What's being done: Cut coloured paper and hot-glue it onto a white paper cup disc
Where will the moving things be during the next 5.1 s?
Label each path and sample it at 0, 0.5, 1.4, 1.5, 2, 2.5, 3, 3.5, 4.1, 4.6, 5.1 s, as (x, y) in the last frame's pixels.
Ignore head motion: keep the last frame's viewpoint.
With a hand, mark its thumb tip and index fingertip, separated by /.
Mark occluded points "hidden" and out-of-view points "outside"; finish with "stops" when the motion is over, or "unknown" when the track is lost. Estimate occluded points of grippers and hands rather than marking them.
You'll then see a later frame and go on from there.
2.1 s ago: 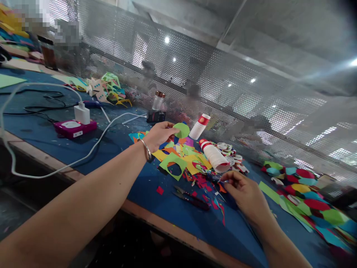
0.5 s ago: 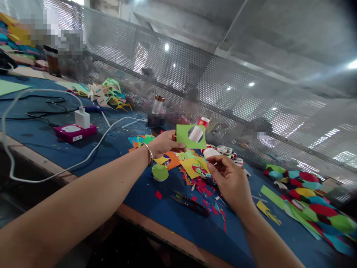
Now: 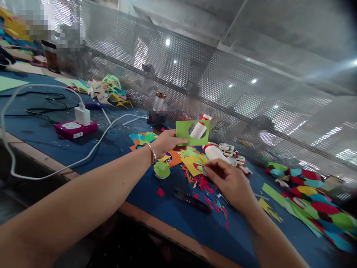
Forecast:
green paper piece: (191, 133) (190, 131) (196, 143) (197, 146) (197, 149) (199, 153) (199, 154) (201, 156) (202, 163) (204, 164) (203, 169)
dark-handled snips: (192, 201) (194, 199) (211, 165) (209, 164) (208, 164) (207, 169) (208, 170) hidden hidden hidden hidden
left hand: (189, 141)/(190, 141) (188, 141)/(189, 139) (197, 149)/(197, 150) (199, 151)/(199, 151) (202, 156)/(203, 156) (202, 153)/(205, 157) (204, 153)/(201, 156) (204, 157)/(203, 158) (208, 161)/(207, 161) (209, 163)/(208, 163) (210, 171)/(208, 169)
right hand: (203, 170)/(204, 171) (202, 207)/(198, 206) (210, 161)/(206, 161) (210, 161)/(206, 162) (209, 163)/(206, 163) (209, 163)/(206, 165) (210, 163)/(209, 167) (211, 162)/(207, 165) (211, 162)/(207, 164) (212, 164)/(207, 165) (210, 165)/(204, 164)

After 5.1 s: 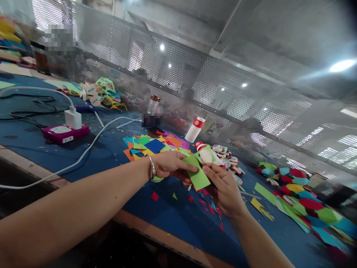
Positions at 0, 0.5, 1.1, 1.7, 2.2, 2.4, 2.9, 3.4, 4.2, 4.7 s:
green paper piece: (196, 171) (177, 141) (185, 159) (188, 157) (189, 155) (194, 159) (198, 161) (195, 161) (191, 163) (192, 168)
dark-handled snips: hidden (195, 186) (189, 202) stops
left hand: (203, 172)/(202, 171) (186, 148)/(183, 142) (194, 159)/(193, 157) (181, 146)/(173, 147) (194, 152)/(193, 157) (201, 156)/(199, 164) (203, 166)/(199, 169) (198, 165)/(197, 169) (196, 172)/(187, 171) (199, 177)/(190, 178)
right hand: (203, 167)/(197, 166) (187, 187)/(186, 186) (197, 176)/(190, 170) (205, 169)/(200, 166) (194, 168)/(191, 167) (199, 165)/(198, 167) (200, 165)/(202, 170) (197, 165)/(200, 163) (195, 165)/(197, 169) (194, 165)/(194, 170)

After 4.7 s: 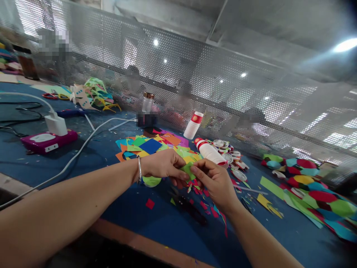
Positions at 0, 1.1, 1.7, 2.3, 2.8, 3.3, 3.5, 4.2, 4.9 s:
green paper piece: (189, 170) (190, 155) (192, 159) (195, 158) (196, 159) (196, 161) (196, 159) (181, 150) (178, 149)
dark-handled snips: (189, 208) (189, 208) (189, 208) (189, 208) (189, 208) (189, 208) (189, 208) (186, 204) (197, 195)
left hand: (196, 180)/(186, 181) (195, 156)/(189, 161) (191, 158)/(193, 157) (198, 163)/(198, 159) (196, 163)/(197, 161) (197, 164)/(195, 165) (195, 164)/(192, 163) (180, 150)/(178, 146) (177, 144)/(174, 138)
right hand: (190, 166)/(192, 171) (194, 168)/(190, 164) (196, 165)/(196, 168) (199, 163)/(199, 166) (198, 162)/(201, 163) (199, 165)/(198, 170) (196, 163)/(197, 171) (181, 188)/(186, 192) (188, 194)/(189, 197)

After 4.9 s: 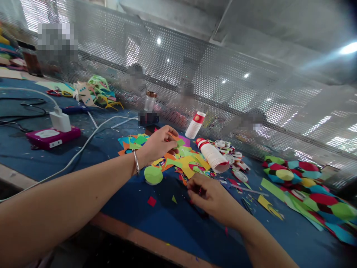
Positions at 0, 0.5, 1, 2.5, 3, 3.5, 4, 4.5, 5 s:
green paper piece: (181, 148) (184, 147) (185, 148) (188, 153) (194, 155) (193, 155) (194, 158) (194, 160) (192, 161)
dark-handled snips: (198, 194) (204, 177) (207, 177) (208, 178) (211, 178) (209, 176) (205, 173) (205, 173) (209, 167)
left hand: (180, 143)/(177, 137) (184, 150)/(183, 145) (185, 148)/(183, 147) (190, 153)/(189, 146) (197, 155)/(193, 140) (197, 156)/(193, 140) (197, 158)/(192, 142) (198, 160)/(192, 146) (191, 167)/(195, 146)
right hand: (189, 193)/(190, 196) (205, 168)/(205, 173) (204, 165)/(205, 171) (206, 164)/(204, 170) (207, 162)/(202, 176) (205, 164)/(200, 176) (204, 163)/(201, 177) (203, 164)/(202, 178) (209, 160)/(207, 172)

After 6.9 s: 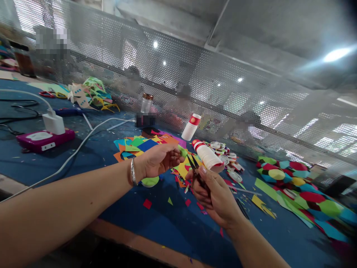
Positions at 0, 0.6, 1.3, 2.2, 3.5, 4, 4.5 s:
green paper piece: (182, 152) (187, 155) (187, 157) (189, 162) (183, 154) (187, 166) (181, 151)
left hand: (179, 151)/(178, 153) (187, 160)/(188, 145) (189, 161)/(186, 145) (192, 168)/(187, 148) (185, 161)/(182, 147) (189, 170)/(189, 161) (182, 153)/(181, 152)
right hand: (198, 165)/(189, 180) (200, 164)/(192, 180) (198, 165)/(194, 183) (197, 166)/(195, 185) (198, 164)/(196, 182) (189, 170)/(192, 174) (187, 171)/(189, 178)

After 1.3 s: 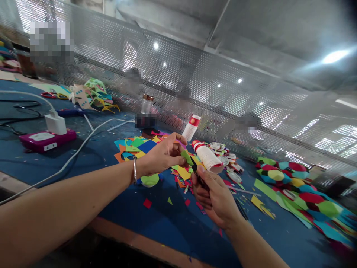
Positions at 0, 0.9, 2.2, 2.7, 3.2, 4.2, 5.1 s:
green paper piece: (187, 157) (189, 162) (183, 154) (186, 166) (181, 152) (186, 165) (188, 173)
dark-handled snips: (200, 176) (198, 175) (198, 172) (199, 171) (196, 169) (198, 171) (199, 171)
left hand: (189, 162)/(186, 146) (192, 168)/(187, 149) (185, 161)/(182, 148) (188, 171)/(188, 161) (181, 154)/(181, 153) (188, 167)/(185, 164) (187, 177)/(185, 175)
right hand: (198, 165)/(194, 183) (196, 166)/(195, 185) (197, 164)/(195, 182) (189, 170)/(191, 175) (187, 172)/(189, 179) (189, 170)/(190, 173) (190, 172)/(191, 175)

